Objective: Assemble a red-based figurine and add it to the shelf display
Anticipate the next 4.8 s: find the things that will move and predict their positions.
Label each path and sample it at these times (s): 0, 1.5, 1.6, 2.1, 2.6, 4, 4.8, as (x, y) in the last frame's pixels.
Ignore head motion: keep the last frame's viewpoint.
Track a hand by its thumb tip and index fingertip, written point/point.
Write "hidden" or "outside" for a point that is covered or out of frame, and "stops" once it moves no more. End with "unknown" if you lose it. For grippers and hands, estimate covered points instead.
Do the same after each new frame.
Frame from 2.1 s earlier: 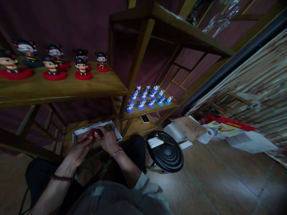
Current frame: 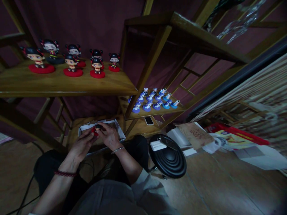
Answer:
red-based doll figurine: (96, 130) (98, 127) (98, 127) (97, 130) (97, 129) (98, 122) (95, 122)
left hand: (94, 133)/(94, 128) (96, 132)/(96, 128) (96, 132)/(96, 128) (99, 132)/(99, 129) (100, 131)/(99, 127) (96, 127)/(96, 121) (92, 126)/(93, 117)
right hand: (97, 131)/(95, 124) (96, 132)/(97, 122) (96, 132)/(97, 123) (97, 131)/(97, 127) (97, 131)/(97, 126) (97, 129)/(97, 117) (98, 122)/(95, 117)

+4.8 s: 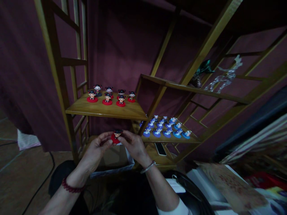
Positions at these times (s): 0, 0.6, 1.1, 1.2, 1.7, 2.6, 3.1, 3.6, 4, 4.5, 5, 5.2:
red-based doll figurine: (116, 137) (118, 132) (121, 119) (122, 118) (130, 106) (132, 100) (132, 101) (132, 102) (132, 99) stops
left hand: (115, 139)/(115, 134) (116, 135)/(116, 128) (118, 125)/(117, 118) (120, 123)/(118, 116) (120, 115)/(122, 110) (129, 115)/(127, 107) (129, 115)/(126, 108) (128, 115)/(124, 108) (116, 110)/(118, 106) (91, 94)/(92, 84) (94, 94)/(95, 83) (93, 93)/(95, 84)
right hand: (118, 138)/(116, 134) (119, 133)/(117, 126) (120, 130)/(121, 114) (121, 128)/(122, 112) (129, 113)/(130, 101) (133, 105)/(134, 90) (132, 105)/(135, 92) (133, 106)/(135, 91) (128, 102)/(124, 90) (110, 96)/(104, 89) (106, 96)/(102, 91) (106, 96)/(102, 93)

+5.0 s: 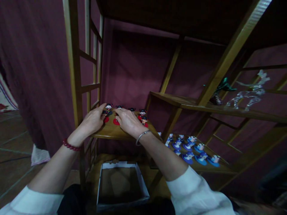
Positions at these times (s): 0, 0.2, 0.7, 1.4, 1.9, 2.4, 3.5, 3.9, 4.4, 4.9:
left hand: (105, 115)/(106, 104) (104, 114)/(106, 104) (104, 115)/(107, 106) (104, 116)/(107, 106) (107, 116)/(117, 112) (125, 135)/(134, 134) (132, 136)/(133, 130) stops
right hand: (117, 117)/(112, 111) (117, 117)/(112, 113) (116, 117)/(111, 111) (121, 114)/(118, 106) (128, 119)/(124, 115) (130, 119)/(124, 113) (140, 117)/(137, 111) (141, 122)/(136, 116) (141, 122)/(136, 116) (138, 117)/(136, 109)

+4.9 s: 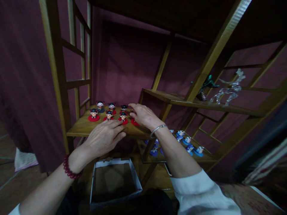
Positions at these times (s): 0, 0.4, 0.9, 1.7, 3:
left hand: (125, 133)/(126, 128) (125, 133)/(126, 127) (125, 134)/(126, 127) (123, 134)/(125, 128) (124, 188)/(129, 183)
right hand: (131, 114)/(128, 106) (125, 108)/(120, 102) (123, 110)/(120, 106) (124, 101)/(121, 96) (133, 199)/(121, 195)

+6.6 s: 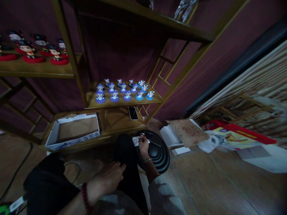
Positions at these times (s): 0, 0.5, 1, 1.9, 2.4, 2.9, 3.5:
left hand: (120, 176)/(126, 169) (119, 184)/(126, 172) (120, 170)/(127, 160) (129, 123)/(131, 117) (136, 115)/(136, 111) (140, 112)/(141, 107) (142, 108)/(144, 102)

